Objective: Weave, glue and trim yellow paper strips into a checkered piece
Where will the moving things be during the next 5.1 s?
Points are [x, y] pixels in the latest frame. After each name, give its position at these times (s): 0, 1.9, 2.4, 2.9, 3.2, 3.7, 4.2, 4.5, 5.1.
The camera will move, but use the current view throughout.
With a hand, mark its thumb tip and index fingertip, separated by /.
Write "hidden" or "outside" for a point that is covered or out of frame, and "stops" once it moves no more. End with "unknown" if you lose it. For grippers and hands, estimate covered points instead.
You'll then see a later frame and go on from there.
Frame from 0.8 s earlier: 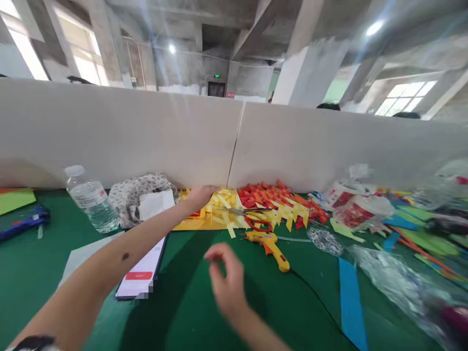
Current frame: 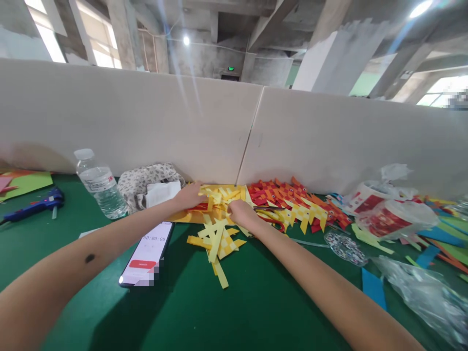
bunch of yellow paper strips: [218, 201] [227, 203] [225, 198] [226, 181] [224, 255] [220, 270] [215, 265] [215, 267] [220, 267]
golden yellow paper strip: hidden hidden hidden hidden hidden [227, 337] outside outside outside
left hand: [205, 197]/[204, 188] [224, 205]/[218, 195] unknown
right hand: [225, 217]/[227, 212] [230, 194]/[237, 193] [223, 193]/[225, 190] [231, 174]/[228, 168] [232, 246]/[228, 236] [232, 203]/[231, 200] unknown

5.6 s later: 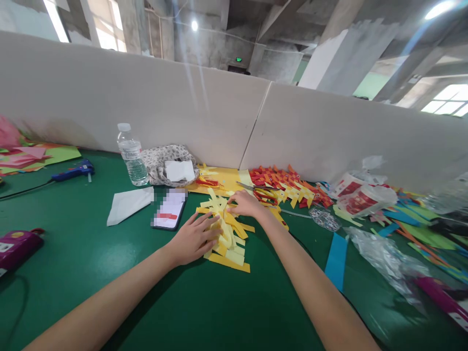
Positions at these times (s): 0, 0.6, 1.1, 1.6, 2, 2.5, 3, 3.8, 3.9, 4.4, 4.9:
yellow checkered woven paper piece: [231, 211] [244, 208] [252, 195] [229, 213] [228, 179] stops
bunch of yellow paper strips: [225, 229] [229, 232] [229, 230] [229, 236] [228, 232] [227, 233] [227, 233] [227, 230] [228, 229] [235, 218] [237, 217]
left hand: [215, 240]/[224, 231] [213, 241]/[223, 232] [211, 220]/[212, 210] [216, 225]/[216, 226] [206, 217]/[205, 217] [211, 238]/[217, 234] [205, 234]/[208, 232] [215, 245]/[208, 239] [215, 244]/[209, 238] [211, 239]/[208, 236] [210, 241]/[209, 239]
right hand: [229, 209]/[229, 205] [245, 203]/[241, 195] [243, 194]/[245, 194] [234, 202]/[230, 205] [242, 188]/[243, 173] [229, 233]/[226, 219] [223, 239]/[220, 230] [222, 240]/[218, 231] [228, 235]/[223, 228] [243, 227]/[237, 214] [237, 227]/[232, 215]

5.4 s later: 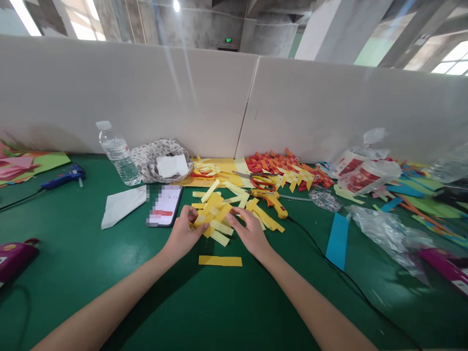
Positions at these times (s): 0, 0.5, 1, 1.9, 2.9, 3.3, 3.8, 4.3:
yellow checkered woven paper piece: [215, 216] [218, 222] [219, 226] [221, 243] [230, 236] [224, 244] stops
golden yellow paper strip: hidden hidden hidden [190, 223] [188, 214] [181, 219] stops
left hand: [207, 222]/[197, 218] [216, 230]/[213, 221] [214, 221]/[213, 227] [216, 228]/[213, 238] [194, 210]/[189, 198] [218, 233]/[214, 228] [217, 229]/[212, 234] [216, 227]/[211, 229]
right hand: [229, 214]/[228, 209] [225, 216]/[231, 217] [222, 221]/[223, 215] [218, 226]/[221, 206] [228, 216]/[232, 202] [222, 225]/[224, 207] [220, 228]/[221, 208] [219, 230]/[220, 210]

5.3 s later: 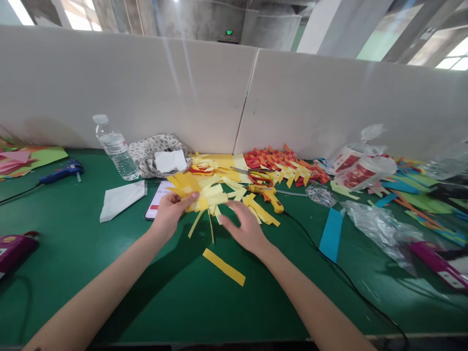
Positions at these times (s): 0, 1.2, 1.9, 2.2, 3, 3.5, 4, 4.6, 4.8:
yellow checkered woven paper piece: [202, 195] [219, 222] [219, 223] [221, 226] [224, 232] [224, 231] [226, 243] stops
left hand: [200, 196]/[196, 194] [217, 217]/[216, 222] [219, 222]/[220, 220] [222, 230]/[223, 220] [221, 224]/[210, 234] [219, 222]/[214, 227] [222, 228]/[219, 230] [223, 231]/[219, 236] [221, 228]/[219, 232]
right hand: [219, 219]/[217, 204] [220, 214]/[224, 217] [220, 214]/[226, 217] [219, 215]/[223, 217] [221, 213]/[223, 216] [222, 211]/[226, 214] [223, 215]/[228, 201] [226, 214]/[229, 204] [229, 209]/[234, 199]

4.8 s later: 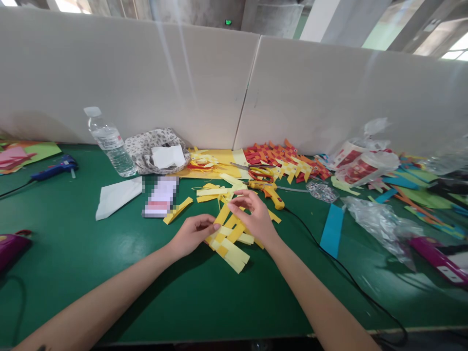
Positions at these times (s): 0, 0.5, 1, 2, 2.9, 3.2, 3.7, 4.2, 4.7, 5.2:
yellow checkered woven paper piece: [227, 240] [227, 233] [227, 231] [217, 230] [216, 215] [218, 222] [215, 228] [215, 223] [212, 215] [213, 215]
left hand: [221, 225]/[218, 229] [220, 222]/[220, 215] [220, 223]/[221, 224] [221, 222]/[219, 221] [208, 206]/[208, 209] [211, 210]/[209, 213] [217, 224]/[217, 215] [213, 215]/[206, 214] [211, 212]/[207, 207] [214, 216]/[207, 211]
right hand: [229, 205]/[234, 196] [228, 213]/[229, 199] [228, 213]/[229, 199] [218, 218]/[221, 205] [221, 219]/[222, 211] [217, 224]/[223, 224] [215, 229]/[219, 225] [222, 217]/[226, 199] [224, 214]/[229, 195] [223, 214]/[229, 195]

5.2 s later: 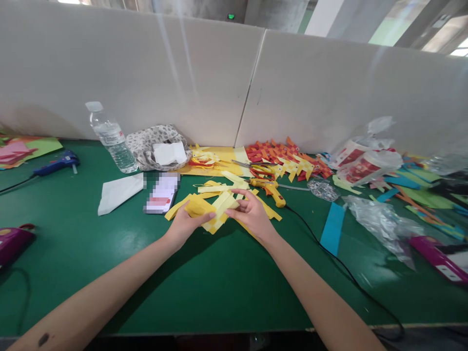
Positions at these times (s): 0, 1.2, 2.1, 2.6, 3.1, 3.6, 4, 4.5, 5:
yellow checkered woven paper piece: [214, 212] [215, 212] [214, 213] [215, 218] [215, 225] [219, 206] [227, 235] [228, 242] [226, 237]
right hand: [225, 211]/[231, 192] [226, 208]/[232, 194] [220, 215]/[226, 198] [220, 215]/[226, 196] [219, 217]/[222, 201] [224, 212]/[229, 199] [223, 215]/[228, 196] [224, 216]/[227, 198] [225, 211]/[224, 198]

